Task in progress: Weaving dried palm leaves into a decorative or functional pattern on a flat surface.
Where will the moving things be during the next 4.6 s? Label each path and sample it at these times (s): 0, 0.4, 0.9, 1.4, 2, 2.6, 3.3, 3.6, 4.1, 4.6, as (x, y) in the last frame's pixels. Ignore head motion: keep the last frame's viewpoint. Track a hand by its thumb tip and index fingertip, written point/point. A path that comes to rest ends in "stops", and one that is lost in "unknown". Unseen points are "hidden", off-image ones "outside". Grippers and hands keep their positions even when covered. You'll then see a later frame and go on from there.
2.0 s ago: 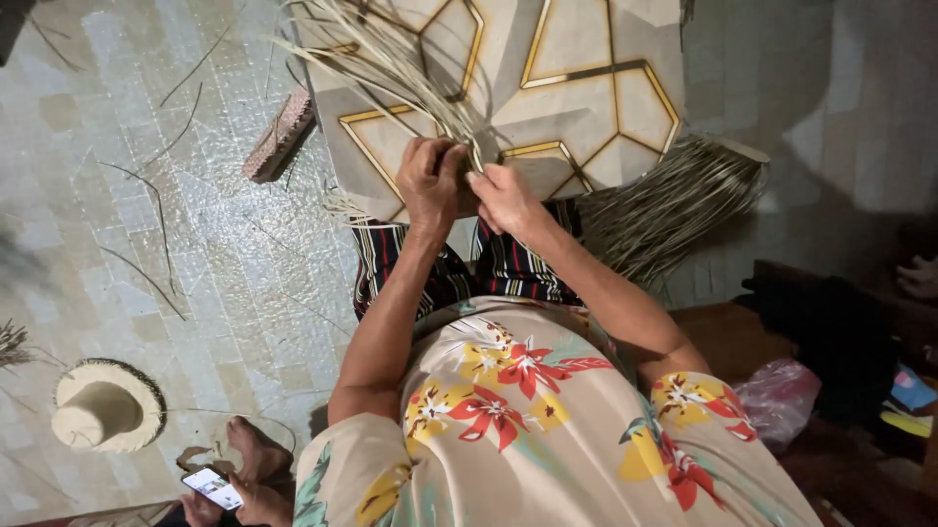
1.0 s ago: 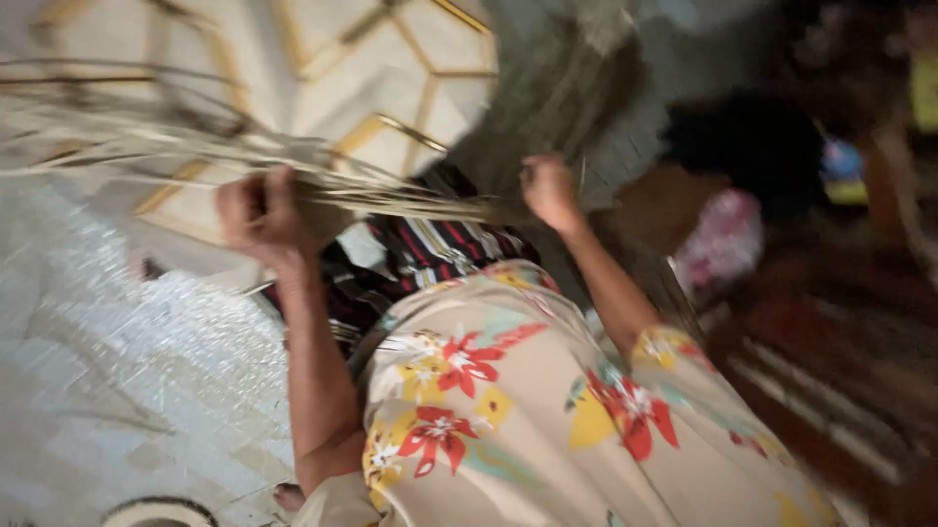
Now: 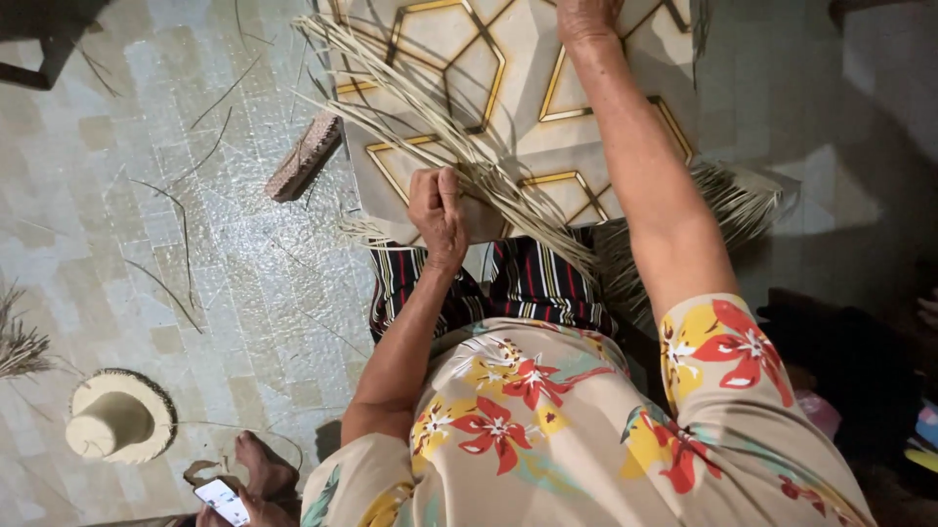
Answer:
bundle of partly woven palm strips: (472, 165) (475, 173) (457, 167) (449, 171) (435, 202) (435, 202) (435, 202) (435, 202) (427, 222) (430, 201)
single dried palm strip: hidden hidden outside (499, 125) (416, 172) (442, 181) (449, 194) (498, 90) (494, 138) (490, 129)
left hand: (445, 169)/(457, 185) (446, 169)/(454, 184) (449, 175)/(458, 182) (449, 203)/(489, 210) (455, 147)/(460, 144) (334, 77)/(332, 77) (268, 62)/(260, 68) (440, 173)/(415, 158) (504, 223)/(509, 221) (502, 215)/(503, 210)
right hand: outside outside (510, 67)/(515, 79) (462, 196)/(482, 207) (477, 237)/(485, 240) (570, 276)/(569, 274) (655, 320)/(646, 321) (556, 223)/(564, 212) (523, 215)/(529, 210) (513, 215)/(506, 212)

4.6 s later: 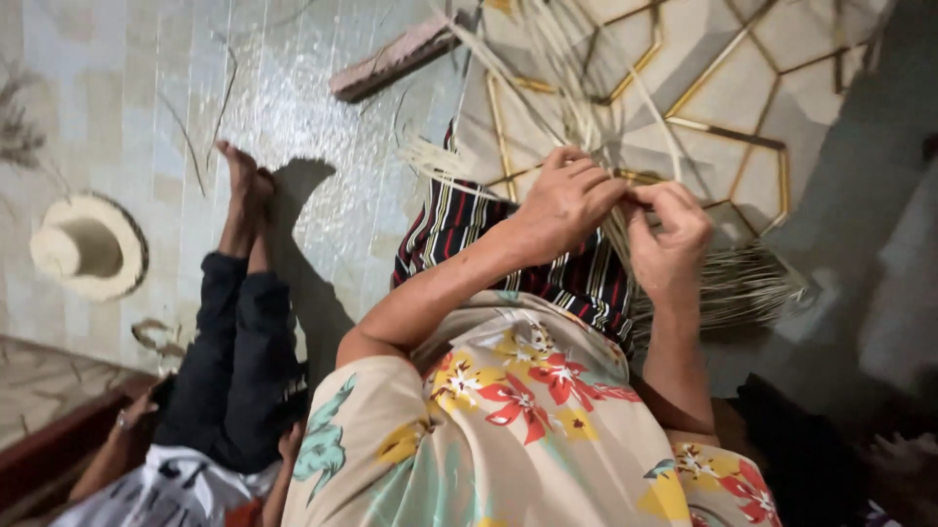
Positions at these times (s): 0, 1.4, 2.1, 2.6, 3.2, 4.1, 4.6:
bundle of partly woven palm strips: (594, 146) (604, 152) (602, 144) (604, 159) stops
single dried palm strip: (651, 105) (663, 81) (674, 83) (680, 97) (696, 80) (750, 116) (776, 134)
left hand: (623, 195)/(624, 191) (629, 209)/(644, 202) (607, 178)/(615, 173) (416, 65)/(421, 61) (619, 204)/(619, 199) (453, 135)/(448, 147) (518, 147)/(526, 150)
right hand: (627, 201)/(624, 195) (649, 223)/(656, 218) (645, 212)/(641, 216) (689, 248)/(691, 246) (632, 200)/(626, 199) (928, 150)/(904, 163) (605, 196)/(617, 176)

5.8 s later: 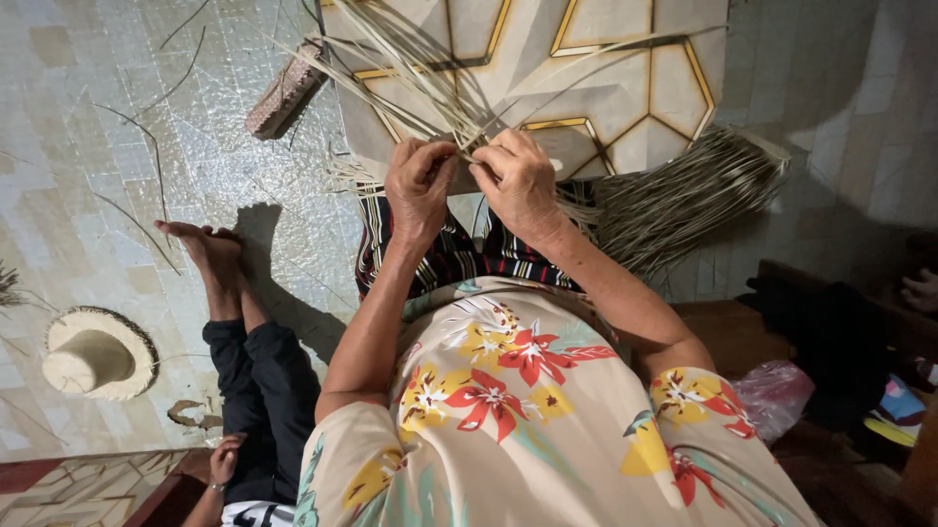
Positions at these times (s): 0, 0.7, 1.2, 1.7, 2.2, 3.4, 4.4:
bundle of partly woven palm strips: (463, 139) (455, 130) (453, 126) (444, 126) (449, 129) (454, 124) (445, 105)
left hand: (456, 157)/(453, 149) (455, 151)/(456, 147) (457, 146)/(455, 146) (451, 143)/(443, 159) (448, 147)/(451, 151) (450, 139)/(450, 141) (461, 137)/(452, 139)
right hand: (473, 165)/(477, 160) (469, 141)/(454, 132) (457, 126)/(467, 128) (451, 132)/(457, 141) (460, 173)/(467, 165) (472, 142)/(465, 143) (455, 135)/(470, 124)

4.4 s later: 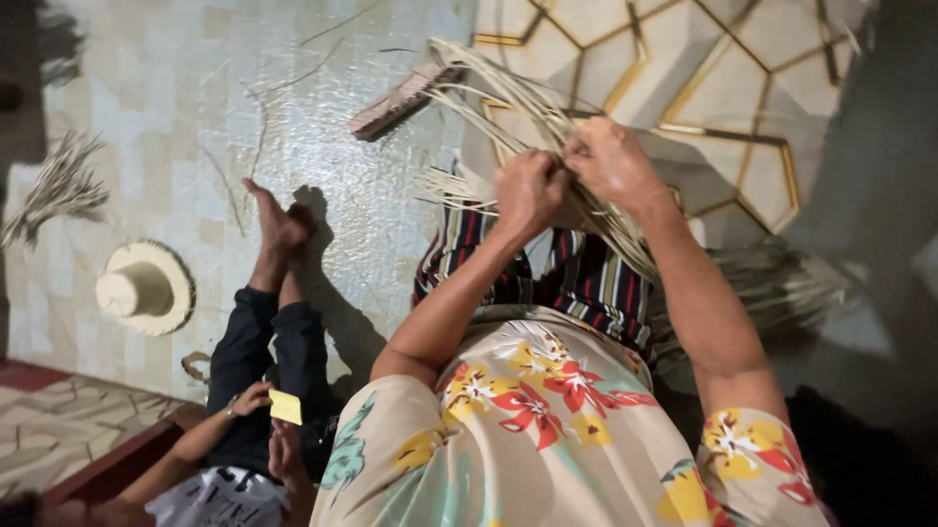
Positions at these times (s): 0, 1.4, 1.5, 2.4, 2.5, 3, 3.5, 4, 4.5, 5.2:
left hand: (562, 175)/(554, 175) (562, 159)/(556, 161) (564, 155)/(557, 161) (565, 153)/(561, 157) (565, 154)/(563, 156) (572, 158)/(562, 162) (563, 159)/(556, 164) stops
right hand: (562, 171)/(578, 165) (564, 157)/(571, 157) (563, 168)/(571, 162) (589, 173)/(600, 161) (587, 174)/(592, 164) (576, 176)/(579, 172) (584, 157)/(574, 156) (573, 146)/(570, 141) (569, 148)/(568, 144) (589, 166)/(591, 157)

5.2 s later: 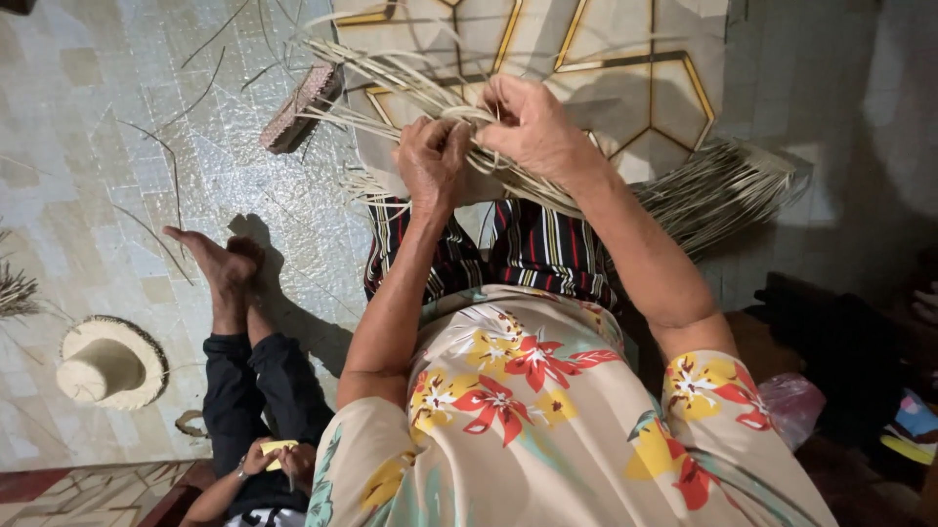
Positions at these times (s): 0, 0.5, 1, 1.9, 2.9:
left hand: (464, 124)/(457, 141) (470, 134)/(462, 135) (464, 135)/(455, 144) (458, 138)/(452, 147) (449, 138)/(447, 144)
right hand: (482, 135)/(481, 125) (479, 144)/(486, 147) (469, 128)/(466, 130) (465, 114)/(468, 125) (467, 155)/(469, 135)

